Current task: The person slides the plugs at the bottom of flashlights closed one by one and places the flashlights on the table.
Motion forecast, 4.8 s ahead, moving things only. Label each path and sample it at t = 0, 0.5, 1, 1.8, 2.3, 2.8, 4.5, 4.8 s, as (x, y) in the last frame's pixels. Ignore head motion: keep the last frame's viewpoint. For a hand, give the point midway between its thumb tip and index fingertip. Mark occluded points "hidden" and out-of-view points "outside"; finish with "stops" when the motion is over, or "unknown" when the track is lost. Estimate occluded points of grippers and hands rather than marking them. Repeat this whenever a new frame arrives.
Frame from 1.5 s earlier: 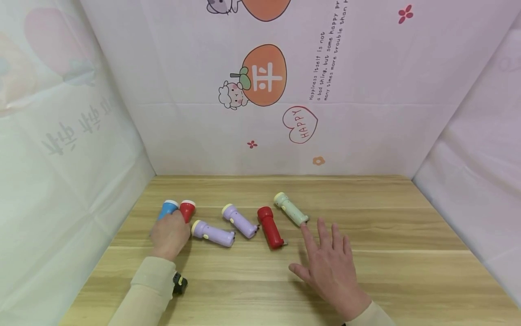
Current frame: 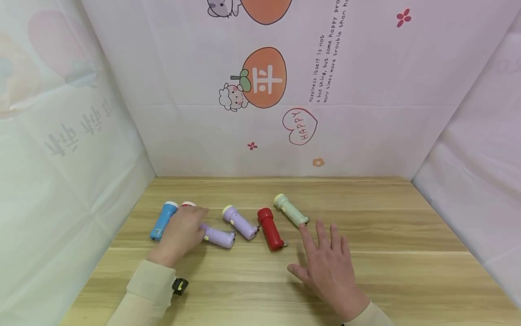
left hand: (208, 219) (220, 230) (223, 232) (223, 236) (223, 237) (222, 238) (223, 241) (226, 240)

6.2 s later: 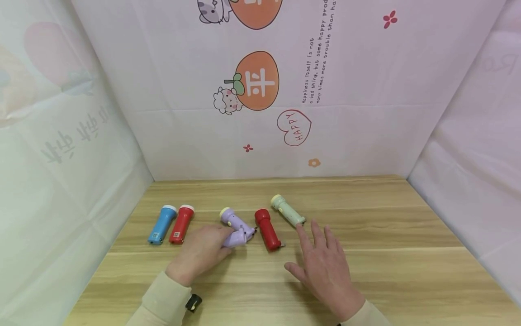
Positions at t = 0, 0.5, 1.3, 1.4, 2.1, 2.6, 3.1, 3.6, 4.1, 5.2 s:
purple flashlight with yellow rim: (226, 241) (233, 243) (244, 246) (245, 247) (251, 248) (255, 250) (258, 252) stops
left hand: (238, 243) (244, 245) (254, 245) (255, 245) (261, 246) (264, 249) (265, 251) (266, 255) stops
right hand: (297, 245) (297, 244) (295, 241) (294, 241) (291, 240) (287, 240) (284, 241) (282, 242) (281, 243) (278, 247)

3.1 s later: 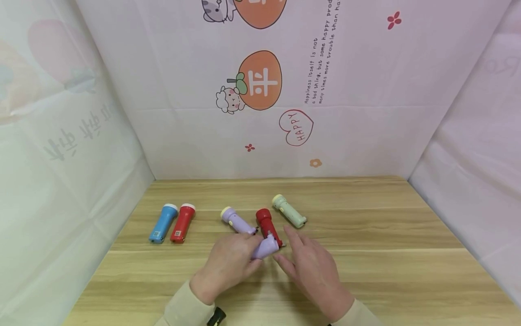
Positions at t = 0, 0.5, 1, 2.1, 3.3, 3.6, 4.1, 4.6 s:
right hand: (286, 241) (284, 242) (283, 243) (280, 247) stops

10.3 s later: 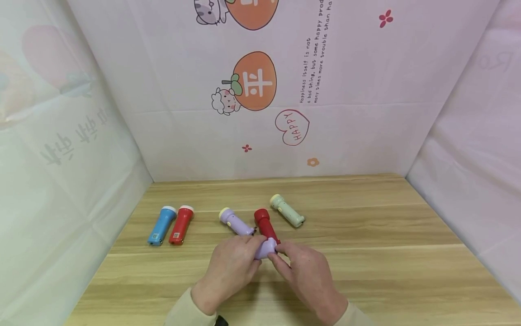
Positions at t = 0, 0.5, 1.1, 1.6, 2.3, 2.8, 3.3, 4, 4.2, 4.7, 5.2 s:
purple flashlight with yellow rim: (256, 251) (253, 250) (241, 245) (228, 241) (216, 239) (212, 236) (210, 232) (209, 230) stops
left hand: (268, 249) (265, 248) (254, 244) (242, 241) (229, 241) (227, 240) (225, 239) (221, 238) (220, 238) (219, 236) (219, 230)
right hand: (276, 254) (275, 255) (276, 254) (280, 251) (282, 250) (289, 244) (296, 242) unknown

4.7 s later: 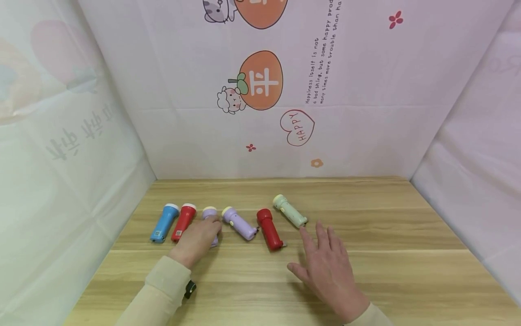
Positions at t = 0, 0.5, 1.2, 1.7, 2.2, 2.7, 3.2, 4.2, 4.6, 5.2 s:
left hand: (221, 236) (222, 229) (217, 232) (214, 227) (213, 226) (214, 227) (217, 225) (240, 220) (245, 219) (248, 221)

